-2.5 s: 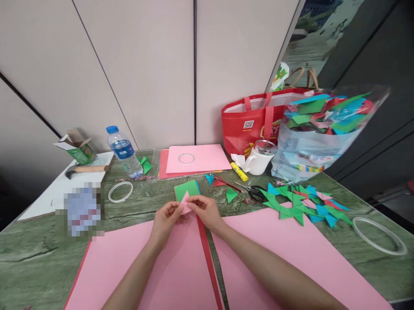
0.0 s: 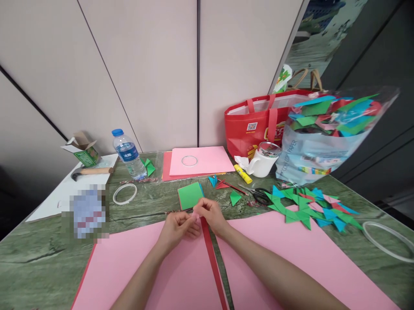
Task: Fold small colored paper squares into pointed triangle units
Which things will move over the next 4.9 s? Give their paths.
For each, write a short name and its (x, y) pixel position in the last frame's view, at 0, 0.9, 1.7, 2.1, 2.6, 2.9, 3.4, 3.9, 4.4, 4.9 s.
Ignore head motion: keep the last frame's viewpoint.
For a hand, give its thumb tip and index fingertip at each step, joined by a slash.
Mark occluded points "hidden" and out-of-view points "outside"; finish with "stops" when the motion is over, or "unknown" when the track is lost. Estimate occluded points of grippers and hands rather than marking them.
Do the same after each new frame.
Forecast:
small pink folded paper triangle: (196, 217) (189, 207) (187, 206) (185, 208) (239, 186) stops
left hand: (198, 215)/(197, 224) (191, 210)/(192, 218) (185, 207)/(187, 216) (179, 204)/(181, 205) (183, 211)/(186, 199) (183, 210)/(186, 198) (183, 209)/(183, 195) (180, 206)/(175, 195) (188, 209)/(176, 190) (187, 211)/(183, 208)
right hand: (193, 207)/(196, 212) (193, 206)/(195, 208) (193, 206)/(192, 211) (188, 214)/(190, 220) (209, 192)/(207, 190) (200, 206)/(194, 195) (197, 207)/(193, 200) (202, 199)/(197, 199) (193, 209)/(190, 208) (193, 213)/(190, 204)

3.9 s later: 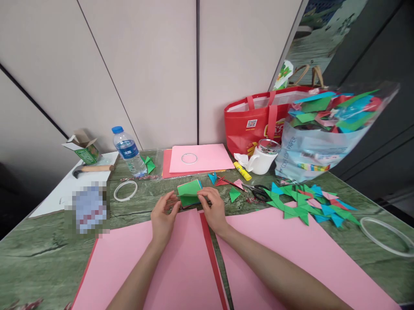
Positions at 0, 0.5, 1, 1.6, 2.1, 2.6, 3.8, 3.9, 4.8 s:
green paper square: (189, 192) (183, 197) (186, 198) (186, 199) (187, 203) (188, 204) stops
left hand: (180, 203)/(174, 192) (187, 206)/(176, 188) (187, 208)/(183, 205) (184, 206)/(181, 206) (184, 204)/(180, 193) (184, 205)/(184, 200) stops
right hand: (201, 196)/(196, 196) (193, 206)/(190, 205) (192, 210)/(189, 201) (189, 210)/(188, 202) (192, 204)/(192, 197) (191, 206)/(189, 199) stops

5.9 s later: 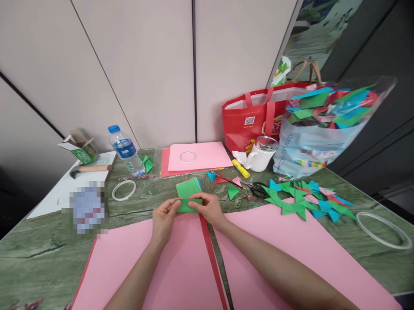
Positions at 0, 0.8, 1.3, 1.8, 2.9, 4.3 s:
left hand: (181, 202)/(183, 199) (181, 202)/(184, 200) (192, 210)/(189, 206) (191, 211)/(188, 207) (189, 210)/(183, 187) (183, 206)/(184, 198)

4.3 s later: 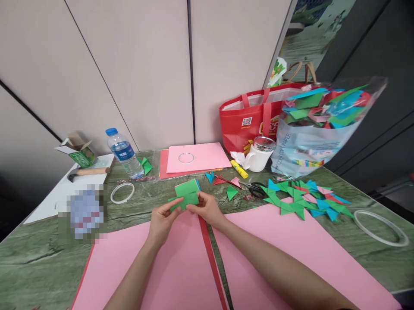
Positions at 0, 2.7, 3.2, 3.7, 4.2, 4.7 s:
left hand: (182, 208)/(183, 200) (179, 206)/(176, 194) (185, 212)/(180, 201) (181, 204)/(174, 194) (181, 204)/(177, 194) (182, 206)/(179, 195)
right hand: (187, 208)/(190, 203) (201, 198)/(194, 193) (186, 215)/(187, 207) (187, 210)/(181, 202) (198, 200)/(191, 195) (192, 206)/(190, 197)

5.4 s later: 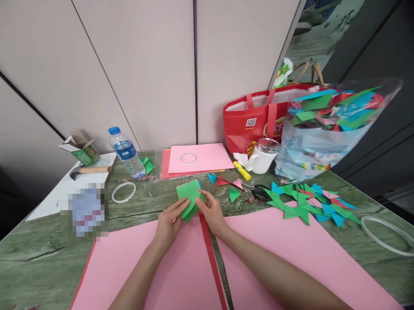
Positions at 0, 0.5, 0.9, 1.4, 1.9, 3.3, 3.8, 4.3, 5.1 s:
green paper square: (189, 208) (189, 214) stops
left hand: (183, 215)/(192, 202) (186, 208)/(188, 203) (186, 208)/(187, 206) (186, 208)/(186, 205) (185, 208)/(185, 205) (188, 211)/(191, 212) (189, 211)/(190, 215) (190, 213)/(187, 217) (187, 208)/(181, 223)
right hand: (198, 199)/(197, 192) (191, 209)/(189, 203) (191, 208)/(190, 209) (191, 208)/(193, 213) (191, 208)/(192, 210) (192, 206)/(194, 204) stops

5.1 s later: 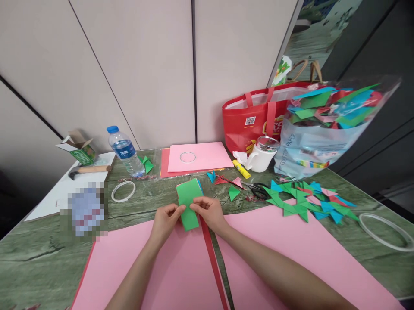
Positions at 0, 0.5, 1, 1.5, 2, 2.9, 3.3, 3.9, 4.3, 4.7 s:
green paper square: (189, 214) (190, 216) (186, 221) (189, 211) (188, 211) (189, 211) (188, 209) (189, 207) (189, 205) (189, 201)
left hand: (186, 206)/(180, 220) (185, 208)/(178, 220) (180, 204)/(176, 220) (191, 215)/(194, 216) (192, 216)/(194, 214) (193, 215)/(192, 216) (192, 213)/(190, 217) (185, 206)/(179, 222) (186, 208)/(183, 220) (192, 215)/(186, 197)

